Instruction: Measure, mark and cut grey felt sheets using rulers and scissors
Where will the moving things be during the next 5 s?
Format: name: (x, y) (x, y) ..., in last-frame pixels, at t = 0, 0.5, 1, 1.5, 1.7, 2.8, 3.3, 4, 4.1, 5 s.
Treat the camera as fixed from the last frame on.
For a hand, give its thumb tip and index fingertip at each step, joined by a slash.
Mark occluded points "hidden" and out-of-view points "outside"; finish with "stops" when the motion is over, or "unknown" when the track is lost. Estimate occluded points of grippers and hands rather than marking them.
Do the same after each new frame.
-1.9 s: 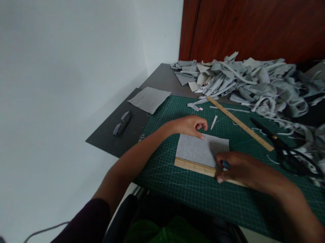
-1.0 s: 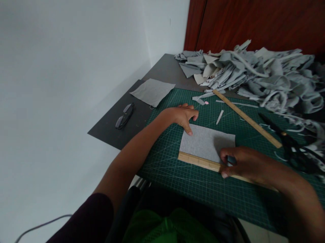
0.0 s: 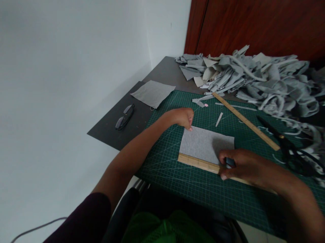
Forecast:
blue tailor's chalk: (230, 163) (230, 163) (230, 163) (230, 162) (230, 162) (231, 160) (232, 161) (231, 162) (230, 161) (242, 136)
left hand: (189, 131)/(189, 128) (189, 130)/(188, 128) (189, 130)/(188, 128) (198, 126)/(197, 121) (208, 144)/(209, 139) (200, 157)/(205, 150) (200, 159)/(206, 150) (200, 161)/(205, 152) (201, 162)/(206, 152) (202, 163)/(220, 141)
right hand: (222, 174)/(227, 174) (221, 175)/(227, 174) (221, 175)/(227, 174) (221, 174)/(227, 173) (222, 175)/(227, 173) (225, 172)/(229, 170) (224, 173)/(229, 171) (222, 172)/(230, 173) (221, 172)/(230, 173) (230, 139)/(232, 139)

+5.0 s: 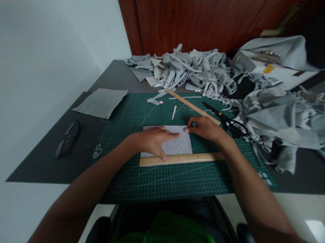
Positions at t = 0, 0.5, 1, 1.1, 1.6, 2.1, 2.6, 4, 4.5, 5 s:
wooden ruler: (192, 107) (192, 107) (192, 107) (192, 107) (193, 108) (191, 114) (177, 122) (178, 122) (181, 122) (182, 121)
blue tailor's chalk: (194, 124) (192, 122) (190, 122) (202, 113) hidden hidden hidden (193, 142) stops
left hand: (166, 161)/(179, 134) (165, 160)/(179, 134) (165, 161)/(179, 135) (165, 161)/(179, 135) (165, 161)/(179, 134) (164, 161)/(175, 135) (164, 160)/(177, 136) (184, 165)/(183, 131) (187, 163)/(186, 131) unknown
right hand: (186, 129)/(188, 129) (184, 127)/(187, 126) (183, 123)/(185, 125) (194, 114)/(196, 113) (201, 116)/(205, 117) (189, 119)/(198, 128) (177, 133)/(185, 137) (192, 158)/(189, 146) stops

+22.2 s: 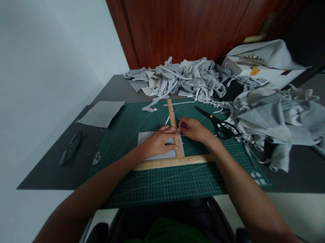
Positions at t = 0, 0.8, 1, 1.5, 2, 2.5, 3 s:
blue tailor's chalk: (179, 130) (181, 137) (183, 142) (185, 129) (183, 139) (185, 153) (185, 153)
right hand: (179, 130)/(180, 129) (182, 139)/(180, 139) (184, 144)/(182, 144) (183, 132)/(184, 130) (183, 142)/(183, 140) (189, 156)/(186, 154) (186, 158)/(186, 154)

